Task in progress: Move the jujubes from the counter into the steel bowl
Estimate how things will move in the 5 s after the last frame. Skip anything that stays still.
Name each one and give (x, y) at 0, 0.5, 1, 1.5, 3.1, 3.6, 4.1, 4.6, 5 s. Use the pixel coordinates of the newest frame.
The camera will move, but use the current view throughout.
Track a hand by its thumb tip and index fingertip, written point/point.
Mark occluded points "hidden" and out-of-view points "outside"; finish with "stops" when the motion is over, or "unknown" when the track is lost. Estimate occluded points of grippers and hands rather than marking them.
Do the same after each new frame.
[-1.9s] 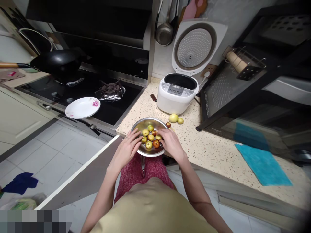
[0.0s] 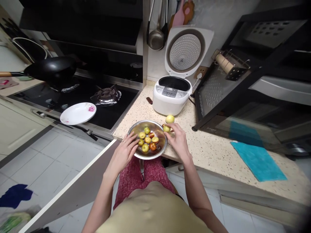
small green jujube: (166, 128) (148, 134) (147, 136) (147, 137) hidden hidden hidden hidden hidden
small dark red jujube: (164, 126) (164, 126) (164, 126) (164, 126) hidden (155, 125) (152, 131) (153, 130) hidden
right hand: (166, 132)/(164, 127) (148, 136)/(143, 131) (148, 137)/(142, 134) (151, 138)/(144, 138) (176, 144)/(171, 141) stops

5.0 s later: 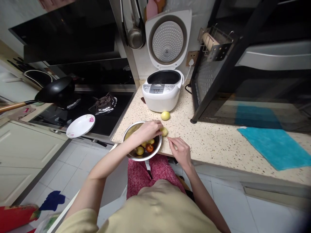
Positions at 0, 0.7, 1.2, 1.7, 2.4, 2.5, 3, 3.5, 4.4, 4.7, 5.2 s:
large pale yellow oval fruit: (164, 131) (167, 131) (144, 134) (147, 138) stops
large yellow-green round fruit: (165, 115) (165, 115) (165, 115) (165, 115) (166, 115) (166, 116) (168, 122) (168, 121) (132, 140) (128, 140) (114, 144)
left hand: (163, 132)/(161, 130) (166, 135)/(167, 130) (146, 139)/(148, 132) (146, 142)/(152, 134) (162, 122)/(167, 115) (163, 123)/(168, 114) (167, 125)/(170, 119) (167, 127)/(172, 120) (141, 141)/(137, 135) (138, 145)/(134, 133) (123, 141)/(119, 133)
right hand: (171, 141)/(166, 139) (170, 141)/(166, 140) (170, 142)/(165, 140) (170, 142)/(165, 140) (170, 141)/(165, 140) (170, 141)/(165, 140) (170, 141)/(166, 140) (171, 141)/(165, 140) (170, 141)/(165, 140) (169, 141)/(165, 140) (163, 143)/(162, 142)

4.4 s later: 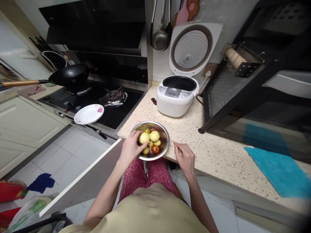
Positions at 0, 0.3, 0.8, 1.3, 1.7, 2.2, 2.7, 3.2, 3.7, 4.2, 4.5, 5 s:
steel bowl: (150, 140) (150, 140) (149, 140) (149, 140) (158, 139) (178, 131) (182, 129) (187, 127) (192, 129) (205, 142) (195, 159) (147, 145)
large pale yellow oval fruit: (155, 136) (155, 136) (155, 136) (155, 136) (155, 136) (155, 136) (155, 136) (170, 126) (171, 125) (171, 125) (163, 129) (163, 129)
large yellow-green round fruit: (144, 138) (143, 137) (136, 138) (136, 138) (136, 138) (165, 134) (164, 132) (165, 132) (165, 132) (165, 133) (163, 132) (163, 132)
left hand: (148, 141)/(145, 134) (146, 143)/(144, 131) (132, 137)/(129, 128) (138, 138)/(136, 128) (149, 134)/(149, 125) (171, 130)/(172, 122) (177, 133)/(172, 121) (180, 137)/(170, 119) (179, 139)/(170, 119) (176, 141)/(167, 120) (163, 147)/(161, 135) (135, 145)/(129, 129)
right hand: (177, 146)/(172, 144) (176, 146)/(172, 144) (170, 146)/(168, 146) (165, 144)/(168, 151) (171, 140)/(176, 150) (188, 129)/(194, 139) (194, 123)/(199, 131) (197, 121)/(201, 127) (202, 121)/(204, 127) (223, 139)/(231, 150) (216, 156)/(229, 173) (189, 125)/(185, 129)

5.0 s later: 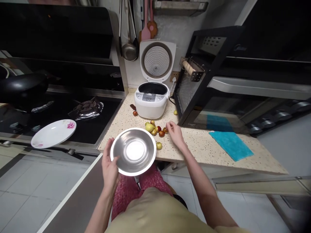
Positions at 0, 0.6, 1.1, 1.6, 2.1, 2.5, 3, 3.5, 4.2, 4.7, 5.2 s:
steel bowl: (134, 151) (127, 148) (133, 148) (135, 151) (135, 152) (136, 152) (136, 151) stops
small dark red jujube: (135, 113) (135, 113) (135, 113) (135, 113) (135, 113) (135, 110) (129, 118) (135, 144) (134, 144) (131, 146) (131, 146)
yellow-green jujube: (175, 113) (162, 119) (149, 126) (139, 143) stops
left hand: (120, 155)/(111, 139) (115, 155)/(106, 142) (121, 153)/(114, 143) (119, 154)/(114, 144) (126, 122)/(128, 118) (140, 110)/(139, 107) (128, 122)/(126, 118) (132, 149)/(134, 145) (135, 150)/(134, 142) (129, 152)/(127, 143) (129, 156)/(128, 144)
right hand: (167, 124)/(165, 128) (163, 115)/(165, 111) (149, 128)/(147, 124) (141, 146)/(136, 144) (145, 148)/(140, 145) (156, 153)/(152, 150) (153, 152)/(148, 151) (152, 152)/(147, 152) (161, 146)/(157, 142) (162, 137)/(159, 131) (160, 137)/(161, 131)

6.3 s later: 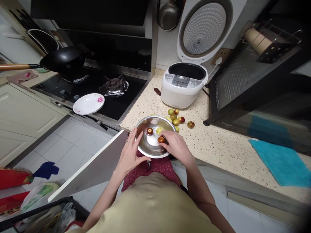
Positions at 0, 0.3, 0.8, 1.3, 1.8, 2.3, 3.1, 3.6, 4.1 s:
brown mottled jujube: (190, 124) (190, 124) (190, 124) (174, 130) (154, 139) stops
red and yellow jujube: (181, 120) (181, 120) (181, 120) (181, 120) (181, 120) (181, 120) (182, 121) (185, 125) (170, 129)
right hand: (162, 142)/(160, 138) (180, 130)/(178, 127) (190, 125)/(188, 121) (172, 132)/(171, 126) (156, 143)/(151, 139) (165, 130)/(163, 127) (184, 126)/(181, 123) (186, 126)/(183, 122) (170, 132)/(165, 129)

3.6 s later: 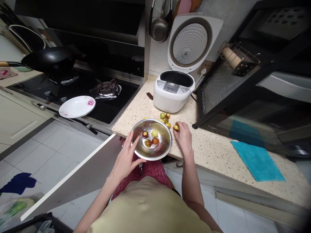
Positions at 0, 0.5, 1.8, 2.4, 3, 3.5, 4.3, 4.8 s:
steel bowl: (152, 139) (150, 139) (154, 140) (166, 144) (177, 147) (191, 151) (196, 151) (183, 145)
red and yellow jujube: (176, 127) (161, 132) (161, 138) (186, 143) stops
green jujube: hidden hidden hidden hidden hidden (170, 125) (175, 131) (178, 141)
left hand: (146, 158)/(140, 136) (145, 157)/(140, 135) (146, 158)/(142, 137) (146, 145)/(150, 131) (166, 145)/(165, 129) (170, 137)/(177, 130) (176, 133)/(181, 129) (181, 148)/(183, 135)
right hand: (177, 129)/(174, 125) (162, 135)/(157, 132) (161, 139)/(159, 140) (178, 144)/(176, 143) (192, 148)/(188, 142) (210, 153)/(206, 146) (213, 155)/(208, 148) (192, 146)/(190, 141)

